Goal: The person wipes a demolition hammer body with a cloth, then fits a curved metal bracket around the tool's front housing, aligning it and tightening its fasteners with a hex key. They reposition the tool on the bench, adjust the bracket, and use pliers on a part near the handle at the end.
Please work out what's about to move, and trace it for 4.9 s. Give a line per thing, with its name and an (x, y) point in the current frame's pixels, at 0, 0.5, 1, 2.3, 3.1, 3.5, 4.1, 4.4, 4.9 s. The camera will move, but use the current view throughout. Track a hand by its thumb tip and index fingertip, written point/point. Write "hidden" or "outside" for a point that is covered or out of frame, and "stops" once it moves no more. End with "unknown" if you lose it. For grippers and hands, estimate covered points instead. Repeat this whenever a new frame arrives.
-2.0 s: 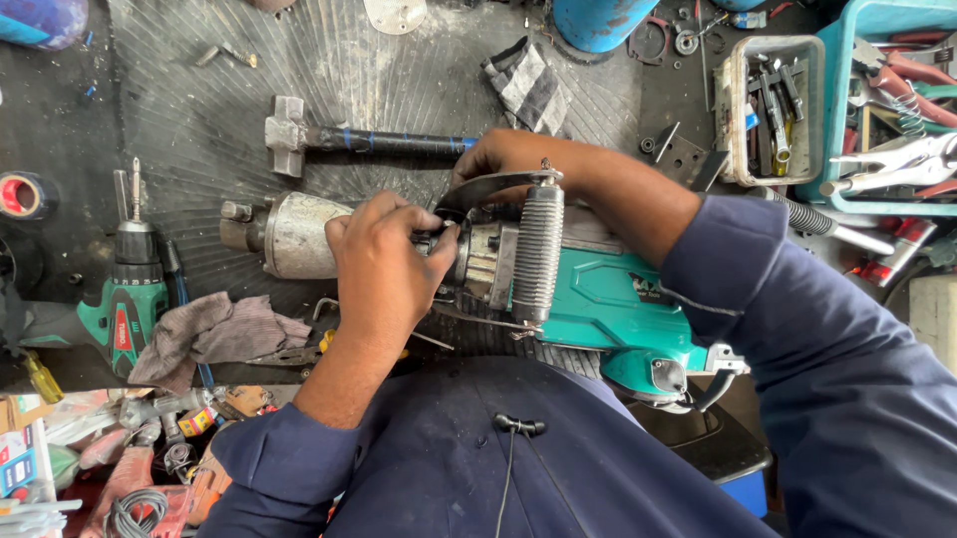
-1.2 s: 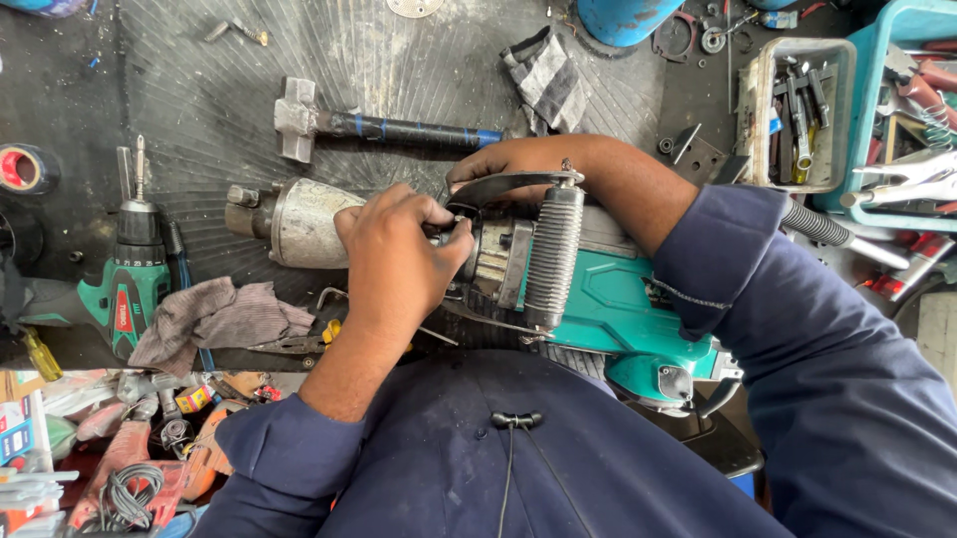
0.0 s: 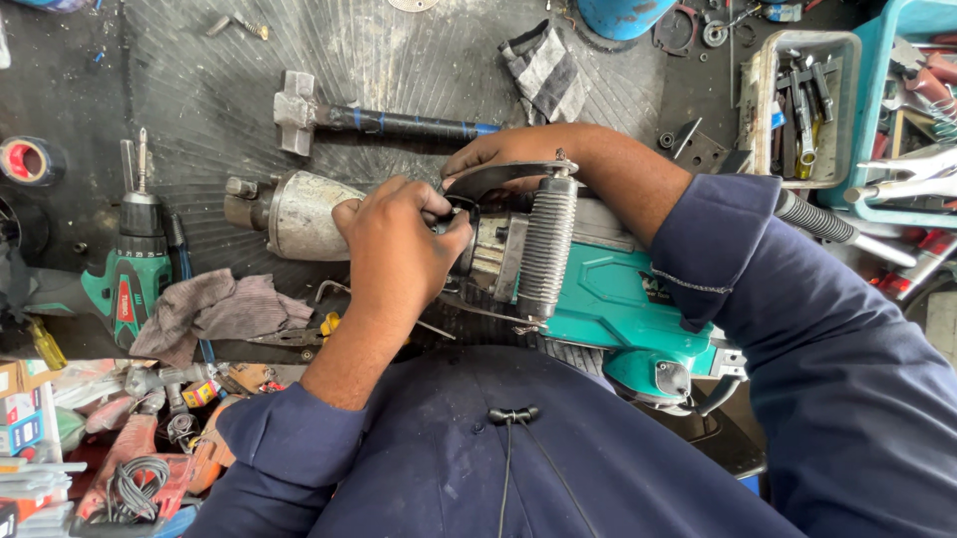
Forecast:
pinkish-grey cloth rag: (214, 311) (214, 311) (214, 311) (214, 311) (214, 311) (214, 311) (255, 296) (292, 264) (259, 226)
curved metal bracket with ribbed grip: (526, 242) (526, 239) (527, 239) (540, 234) (548, 220) (543, 211) (520, 242) stops
left hand: (464, 220)/(441, 217) (465, 220)/(442, 215) (466, 218)/(442, 214) (482, 216)/(455, 207) (489, 206)/(464, 200) (487, 196)/(461, 190) (285, 303)/(266, 284) (292, 266)/(284, 237) (215, 201)/(181, 166)
right hand: (451, 191)/(453, 205) (469, 198)/(448, 198) (459, 199)/(471, 211) (491, 210)/(454, 205) (494, 193)/(439, 185) (463, 190)/(473, 197) (678, 144)/(669, 129) (462, 419)/(456, 390) (438, 344)/(442, 309)

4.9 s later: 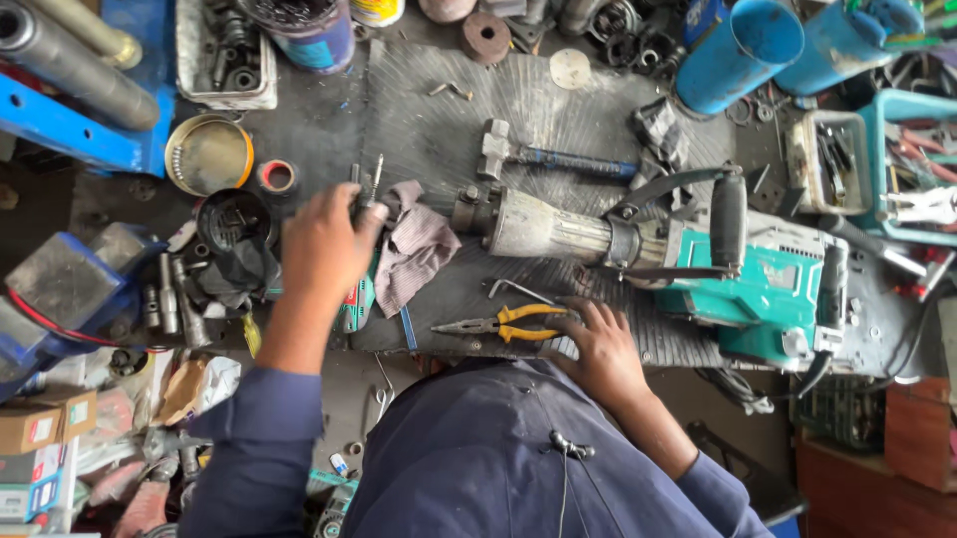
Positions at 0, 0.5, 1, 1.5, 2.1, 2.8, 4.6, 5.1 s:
pinkish-grey cloth rag: (411, 247) (469, 285) (436, 281) stops
yellow-handled long-nose pliers: (508, 323) (545, 322) (478, 336) (452, 318) (449, 287) (399, 311) (425, 334) (499, 342)
left hand: (382, 223)/(358, 195) (444, 309)/(450, 280) (512, 335)/(508, 281) (487, 315)/(469, 265) (468, 285)/(450, 282) (396, 255)/(378, 266) (434, 307)/(427, 315) (511, 324)/(505, 324)
right hand: (551, 354)/(555, 322) (582, 351)/(588, 328) (521, 366)/(518, 335) (561, 319)/(568, 305) (685, 270)/(758, 245) (713, 349)/(715, 309) (688, 390)/(667, 373) (693, 379)/(678, 360)

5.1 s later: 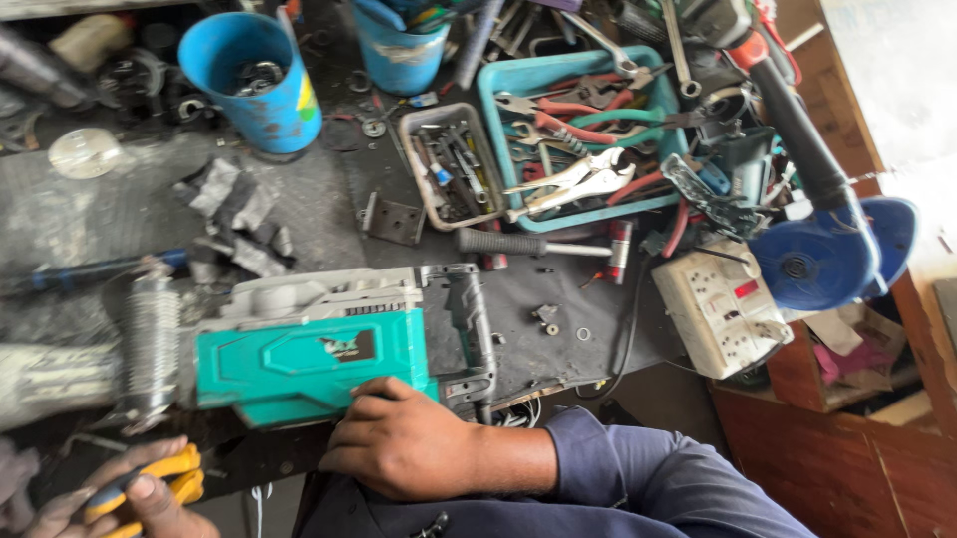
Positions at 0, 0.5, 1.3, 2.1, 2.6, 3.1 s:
yellow-handled long-nose pliers: (153, 487) outside outside (35, 446) (74, 394) (109, 415)
left hand: (142, 470)/(158, 462) outside outside/(57, 426) (60, 484)/(126, 441) (77, 394)/(141, 376) (118, 434)/(174, 423)
right hand: (352, 476)/(324, 462) (318, 494)/(305, 466) (255, 466)/(261, 430) (279, 505)/(279, 480) (236, 469)/(256, 446) (239, 462)/(239, 442)

